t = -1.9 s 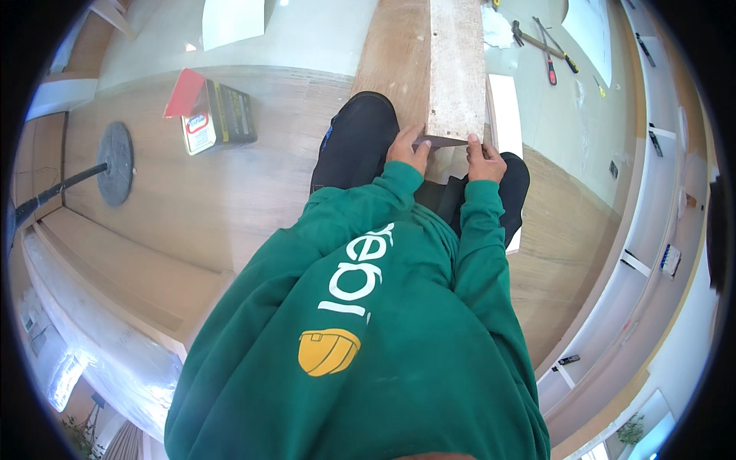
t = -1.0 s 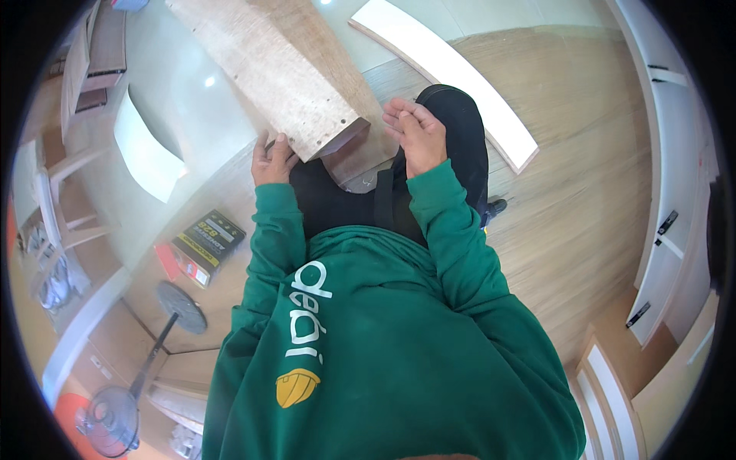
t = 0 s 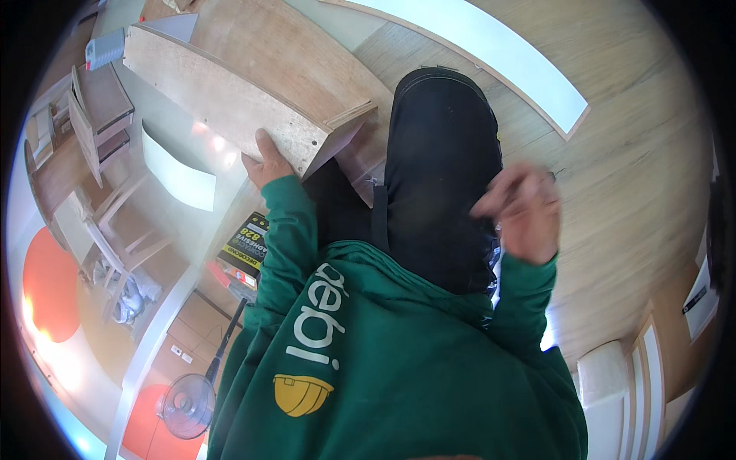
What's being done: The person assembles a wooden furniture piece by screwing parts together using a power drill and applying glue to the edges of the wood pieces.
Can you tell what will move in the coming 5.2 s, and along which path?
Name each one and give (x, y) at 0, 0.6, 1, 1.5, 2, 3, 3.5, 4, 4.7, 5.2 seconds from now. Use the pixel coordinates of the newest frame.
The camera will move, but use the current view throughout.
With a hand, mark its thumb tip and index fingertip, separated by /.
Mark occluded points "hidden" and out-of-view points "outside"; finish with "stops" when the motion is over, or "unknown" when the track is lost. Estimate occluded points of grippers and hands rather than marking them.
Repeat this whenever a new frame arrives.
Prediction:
long plywood board assembly: (224, 98) (241, 95) (275, 104) (294, 98) (302, 100) (304, 109) (307, 111) (305, 120) (313, 120) (307, 127)
black and yellow cordless drill: (536, 202) (544, 196) (529, 167) (351, 128) (346, 123) (274, 158) (275, 172) (273, 189) stops
left hand: (259, 130)/(251, 133) (269, 120)/(257, 125) (279, 109)/(263, 115) (283, 103)/(272, 108) (288, 102)/(270, 108) (282, 106)/(270, 108) (279, 115)/(265, 117) (326, 148)/(323, 143) (329, 145)/(320, 142) (328, 148)/(293, 136)
right hand: (520, 181)/(507, 153) (530, 211)/(556, 196) (472, 236)/(495, 189) (347, 188)/(341, 145) (344, 184)/(339, 139) (287, 185)/(272, 152) (292, 200)/(281, 148) (281, 199)/(277, 155) (283, 200)/(288, 156) (284, 201)/(292, 165)

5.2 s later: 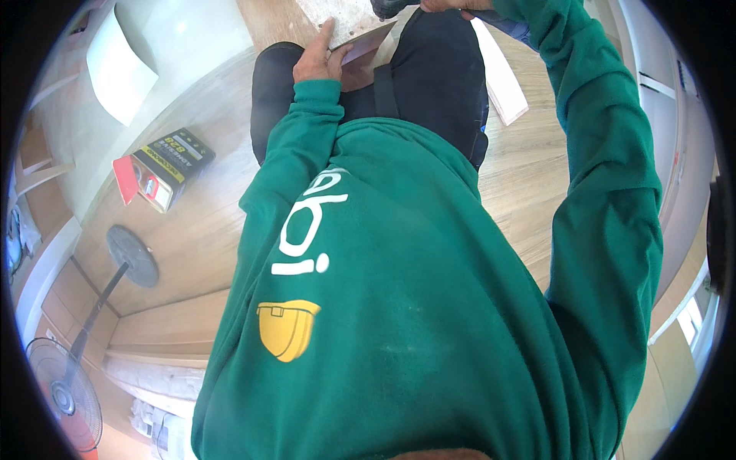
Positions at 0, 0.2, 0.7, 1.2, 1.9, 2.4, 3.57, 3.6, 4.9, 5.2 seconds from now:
long plywood board assembly: (347, 20) (342, 18) (350, 21) (342, 20) outside outside outside outside outside outside
black and yellow cordless drill: (393, 7) (392, 6) (401, 11) (396, 12) outside outside (479, 136) (472, 141) (499, 134) (499, 134)
left hand: (350, 46)/(328, 22) (351, 51)/(334, 24) (352, 53)/(339, 26) (349, 53)/(333, 27) (334, 55)/(316, 31) (335, 55)/(315, 31) (328, 61)/(310, 36) (328, 61)/(310, 36) (308, 57)/(301, 65) (311, 58)/(302, 66)
right hand: (433, 3)/outside (431, 5)/outside (438, 7)/(441, 0) (444, 7)/(455, 5) outside (431, 3)/outside (476, 148)/(506, 125) (468, 153)/(498, 132) (374, 33)/(381, 31) (373, 32)/(381, 30)

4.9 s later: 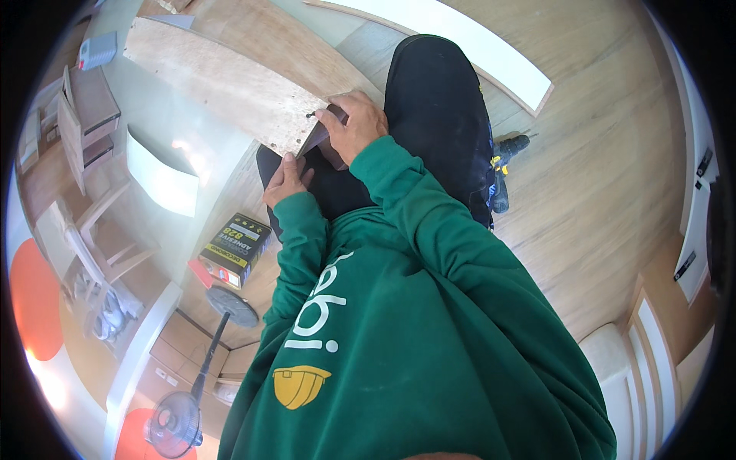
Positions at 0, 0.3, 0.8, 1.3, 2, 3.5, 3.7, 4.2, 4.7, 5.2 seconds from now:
long plywood board assembly: (224, 80) (224, 81) (225, 86) (244, 94) (241, 96) (227, 85) (226, 81) (219, 82) (220, 77) (224, 70)
black screw: hidden hidden hidden hidden hidden hidden hidden (427, 76) (398, 88) (356, 109)
left hand: (286, 155)/(290, 157) (289, 156)/(292, 157) (298, 161)/(289, 155) (302, 153)/(285, 149) (303, 150)/(287, 142) (299, 155)/(283, 145) (299, 157)/(283, 148) (289, 168)/(275, 159) (300, 156)/(289, 149) (313, 142)/(291, 142)
right hand: (322, 113)/(333, 100) (321, 113)/(332, 100) (324, 111)/(332, 98) (327, 108)/(335, 98) (327, 106)/(334, 94) (334, 113)/(327, 95) (381, 45)/(373, 16) (431, 88)/(433, 81) (443, 77)/(446, 72) (423, 52)/(429, 49)

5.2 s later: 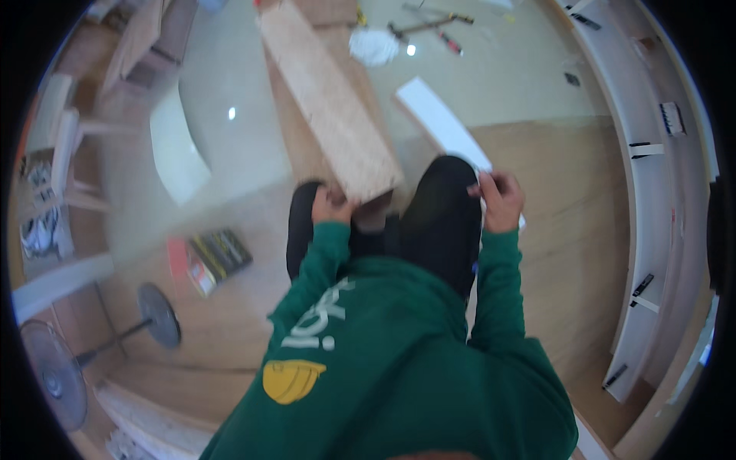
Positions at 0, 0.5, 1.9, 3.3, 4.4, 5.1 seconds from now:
long plywood board assembly: (328, 103) (347, 140) (357, 147) (324, 113) (335, 113) (347, 142)
black screw: (404, 193) (370, 193) stops
left hand: (356, 201)/(336, 192) (360, 194)/(343, 189) (359, 194)/(342, 188) (344, 199)/(333, 206) (341, 204)/(332, 215) (354, 198)/(345, 203)
right hand: (481, 175)/(482, 175) (379, 192)/(377, 185) (414, 163)/(411, 158) (478, 265)/(488, 258) (391, 188)/(394, 185) (394, 182)/(402, 178)

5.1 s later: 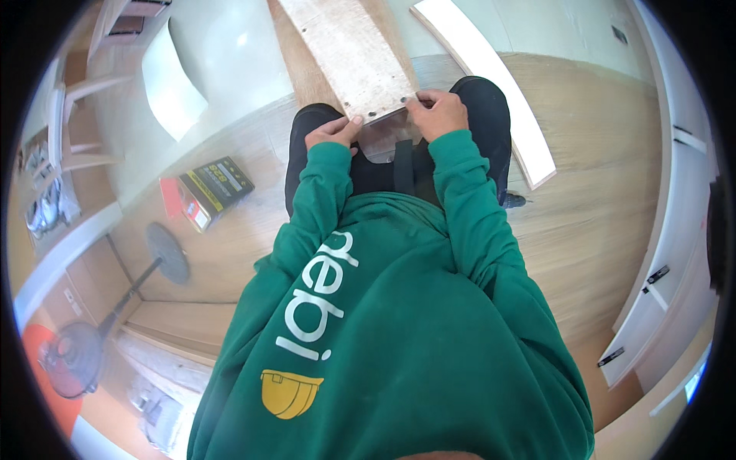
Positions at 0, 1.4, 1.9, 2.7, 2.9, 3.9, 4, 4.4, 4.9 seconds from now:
long plywood board assembly: (351, 55) (485, 55) (511, 23) (424, 21) (435, 35) (328, 13) (325, 13) (327, 8) (349, 17)
black and yellow cordless drill: (512, 200) (512, 200) (512, 200) (512, 200) (512, 200) (512, 200) (512, 200) (512, 200) (506, 219)
left hand: (360, 118)/(350, 123) (332, 139)/(331, 127) (331, 140)/(326, 130) (350, 130)/(354, 117) (352, 126)/(356, 110) (397, 77)/(401, 61) stops
right hand: (407, 101)/(417, 98) (477, 124)/(486, 128) (496, 145)/(510, 143) (489, 135)/(502, 132) (467, 133)/(476, 135) (407, 107)/(412, 105) (406, 109)/(411, 107) (405, 109)/(411, 103) (475, 227)/(496, 225)

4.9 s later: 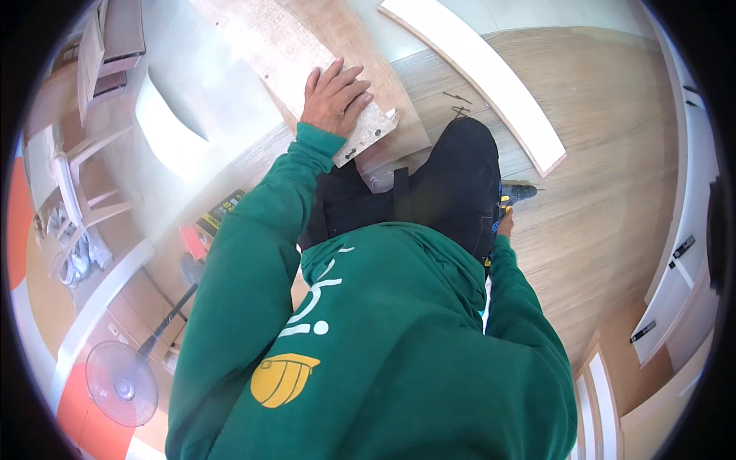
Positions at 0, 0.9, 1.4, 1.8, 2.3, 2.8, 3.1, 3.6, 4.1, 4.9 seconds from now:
long plywood board assembly: (290, 60) (266, 65) (270, 70) (273, 73) (275, 73) (277, 74) (277, 75) (280, 75) (282, 75) (284, 79)
black and yellow cordless drill: (513, 197) (385, 250) (375, 255) (384, 264) (379, 264) (381, 264) (380, 261) (360, 259) (370, 265) (369, 264)
right hand: (484, 209)/(505, 202) (400, 273)/(408, 212) (389, 276)/(396, 213) (397, 276)/(395, 237) (399, 278)/(394, 236) (396, 278)/(394, 235) (400, 277)/(393, 230) (387, 266)/(377, 229) (394, 270)/(383, 232) (393, 265)/(383, 229)

